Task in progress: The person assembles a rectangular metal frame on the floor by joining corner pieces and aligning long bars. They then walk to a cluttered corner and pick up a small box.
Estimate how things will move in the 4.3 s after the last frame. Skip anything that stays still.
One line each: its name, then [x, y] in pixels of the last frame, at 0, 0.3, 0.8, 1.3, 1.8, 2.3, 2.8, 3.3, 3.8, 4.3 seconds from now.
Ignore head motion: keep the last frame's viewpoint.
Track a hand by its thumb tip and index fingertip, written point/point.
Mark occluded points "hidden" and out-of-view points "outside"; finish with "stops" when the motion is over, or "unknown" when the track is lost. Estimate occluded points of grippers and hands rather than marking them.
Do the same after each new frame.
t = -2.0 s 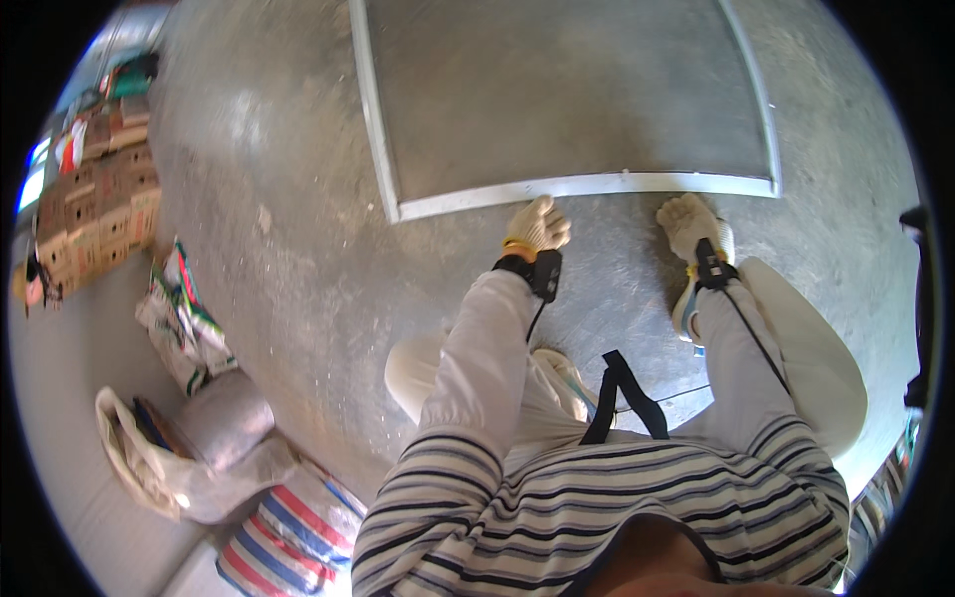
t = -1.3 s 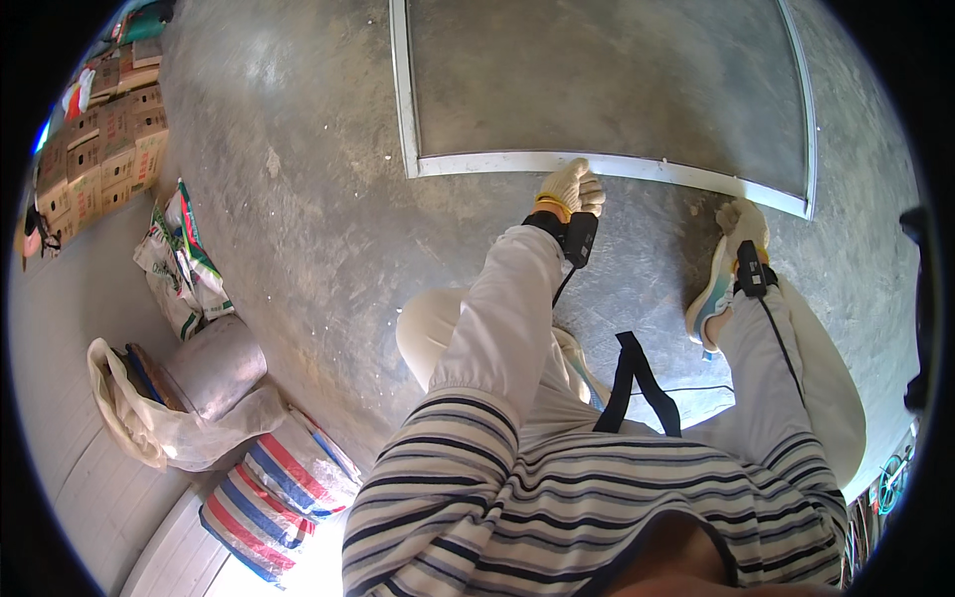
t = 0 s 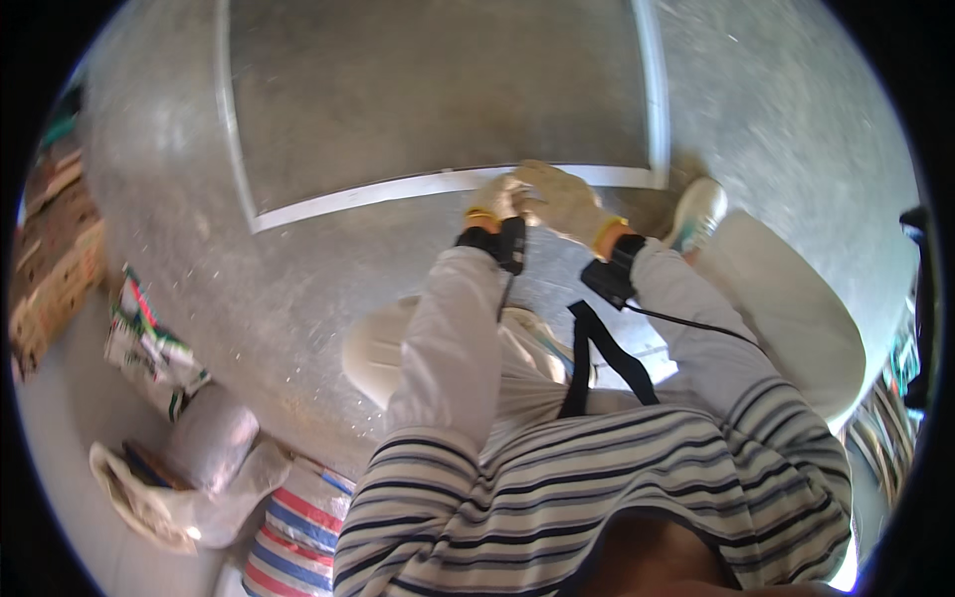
aluminum-framed mesh window screen: [440, 87] [445, 85] [422, 83] [404, 93] [382, 91] [380, 88] [377, 87] [374, 96] [374, 91] [378, 109]
left hand: [520, 174]/[506, 189] [510, 174]/[505, 191] [527, 169]/[518, 193] [524, 172]/[534, 186] [516, 168]/[532, 189] [546, 173]/[547, 175] [537, 164]/[545, 174] [524, 166]/[541, 180] [500, 161]/[535, 178] [512, 155]/[543, 175]
right hand: [529, 203]/[520, 175] [664, 172]/[665, 167] [621, 168]/[616, 179] [592, 164]/[596, 175] [562, 161]/[556, 165] [551, 158]/[549, 161] [544, 156]/[544, 154] [531, 170]/[534, 174] [525, 161]/[526, 168] [529, 161]/[532, 167]

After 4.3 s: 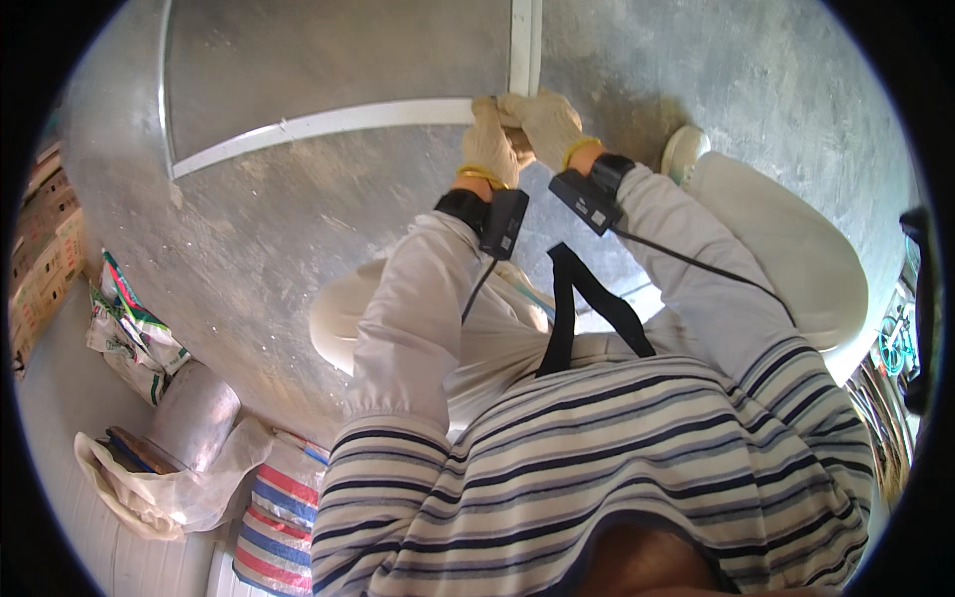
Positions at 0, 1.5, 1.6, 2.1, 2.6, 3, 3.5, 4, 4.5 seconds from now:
aluminum-framed mesh window screen: [343, 54] [341, 37] [342, 41] [339, 40] [335, 36] [329, 36] outside hidden hidden
left hand: [482, 94]/[516, 114] [459, 99]/[488, 127] [461, 99]/[489, 124] [475, 99]/[488, 114] [511, 103]/[529, 115] [474, 149]/[489, 160] [426, 160]/[445, 156] [247, 163]/[289, 158] [344, 208]/[376, 203]
right hand: [501, 100]/[505, 107] [500, 103]/[508, 109] [502, 104]/[511, 110] [542, 75]/[530, 98] [532, 72]/[518, 91] [526, 50]/[516, 68] [623, 62]/[635, 80] unknown

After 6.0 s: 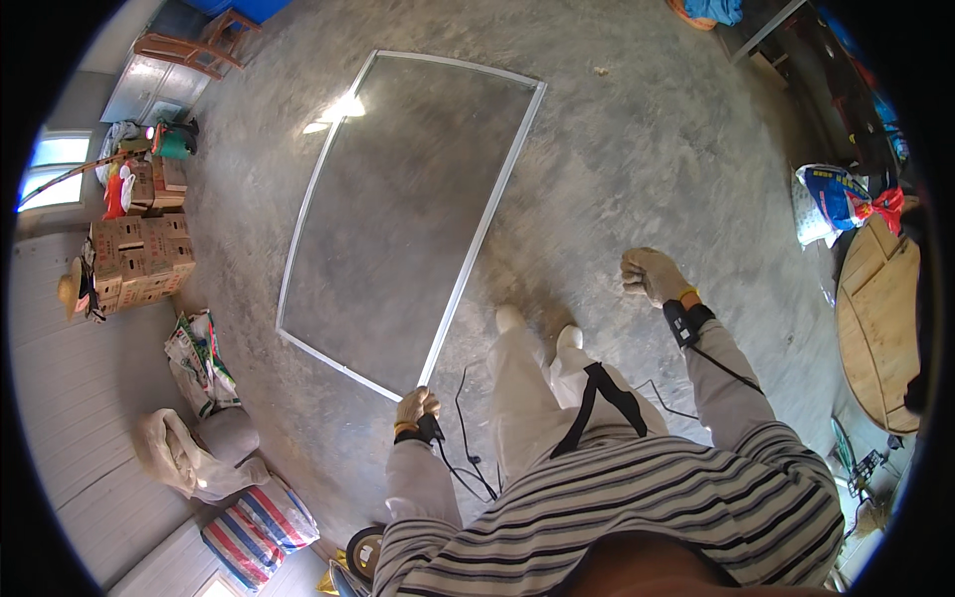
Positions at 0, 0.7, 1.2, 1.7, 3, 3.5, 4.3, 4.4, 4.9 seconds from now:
aluminum-framed mesh window screen: [400, 209] [400, 209] [400, 209] [400, 209] [400, 209] [506, 92] [508, 97] stops
left hand: [426, 390]/[419, 400] [504, 105]/[499, 111] [547, 72]/[553, 75] [557, 89]/[560, 93] [560, 89]/[556, 90] [559, 72]/[560, 73] [554, 71]/[561, 77] [556, 72]/[563, 77] [562, 79]/[565, 83]
right hand: [626, 256]/[641, 266] [637, 76]/[653, 77] [560, 23]/[568, 23] [532, 55]/[537, 54] [528, 72]/[531, 75] [540, 64]/[539, 66] [545, 67]/[548, 69] [550, 69]/[553, 72] [554, 67]/[562, 72]

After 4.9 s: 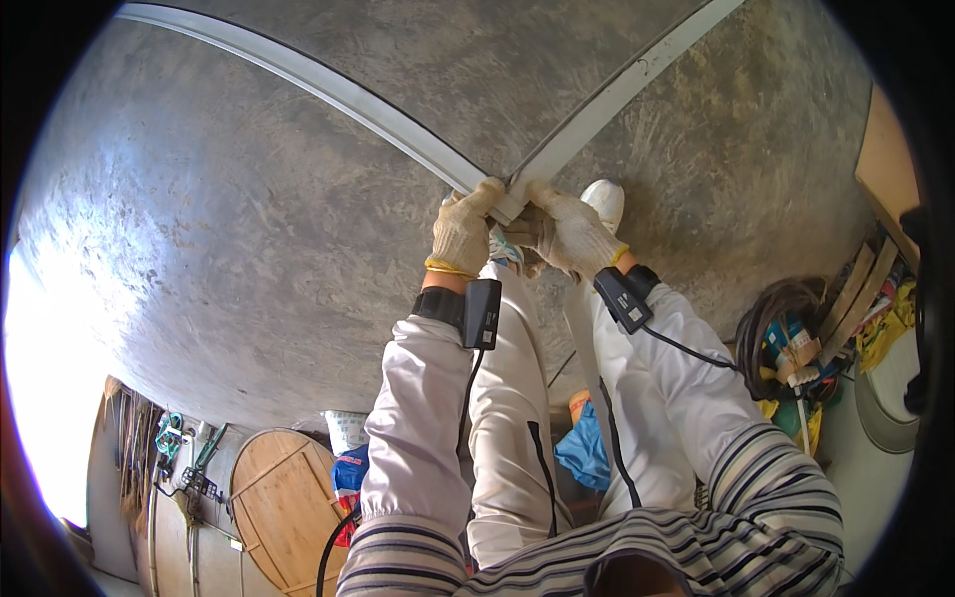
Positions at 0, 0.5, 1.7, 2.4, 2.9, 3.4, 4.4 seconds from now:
aluminum-framed mesh window screen: [470, 45] [478, 45] [394, 37] [368, 67] [387, 59] [386, 49] [376, 68]
left hand: [493, 188]/[495, 189] [504, 187]/[492, 194] [382, 275]/[383, 263] [303, 303]/[302, 299] [407, 232]/[422, 225] [442, 179]/[461, 175] [425, 188]/[437, 185]
right hand: [528, 186]/[511, 196] [512, 200]/[511, 213] [644, 112]/[631, 116] [582, 114]/[573, 115] [534, 145]/[535, 149] [693, 139]/[682, 131] [675, 99]/[673, 105]

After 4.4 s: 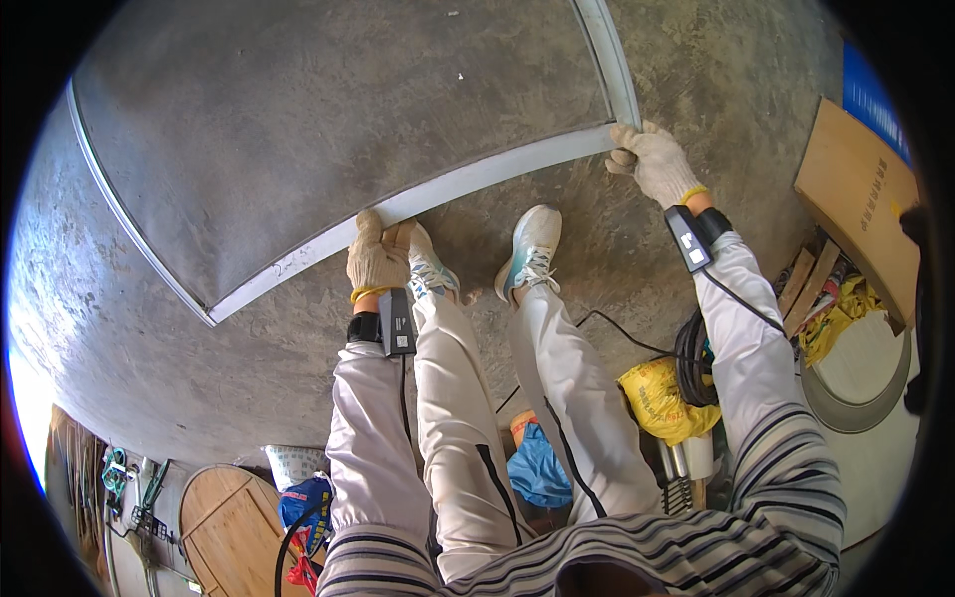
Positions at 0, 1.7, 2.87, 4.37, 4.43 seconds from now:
left hand: [360, 215]/[372, 212] [324, 334]/[328, 341] [449, 528]/[454, 534] [251, 525]/[256, 516] [235, 523]/[239, 513]
right hand: [618, 125]/[616, 130] [615, 205]/[612, 209] outside [127, 570]/[129, 565] [111, 552]/[114, 549]

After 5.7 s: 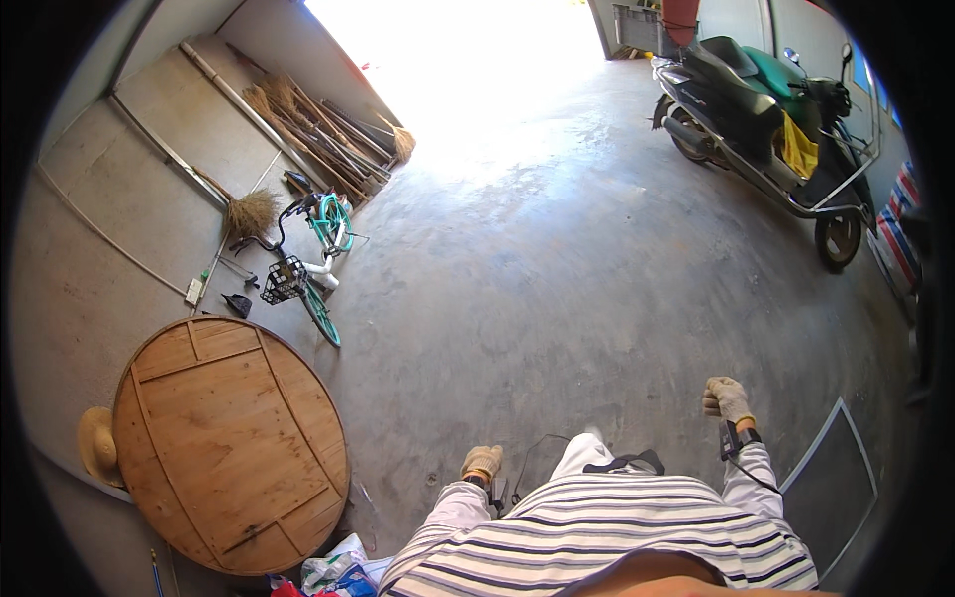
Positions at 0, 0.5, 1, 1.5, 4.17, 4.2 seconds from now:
left hand: [495, 447]/[491, 460] [481, 381]/[480, 379] [499, 325]/[494, 329] [511, 263]/[505, 274] [553, 66]/[552, 70] [554, 66]/[553, 69]
right hand: [710, 381]/[713, 386] [668, 288]/[669, 289] [647, 217]/[646, 218] [632, 177]/[635, 176] [620, 46]/[621, 44] [621, 46]/[622, 44]

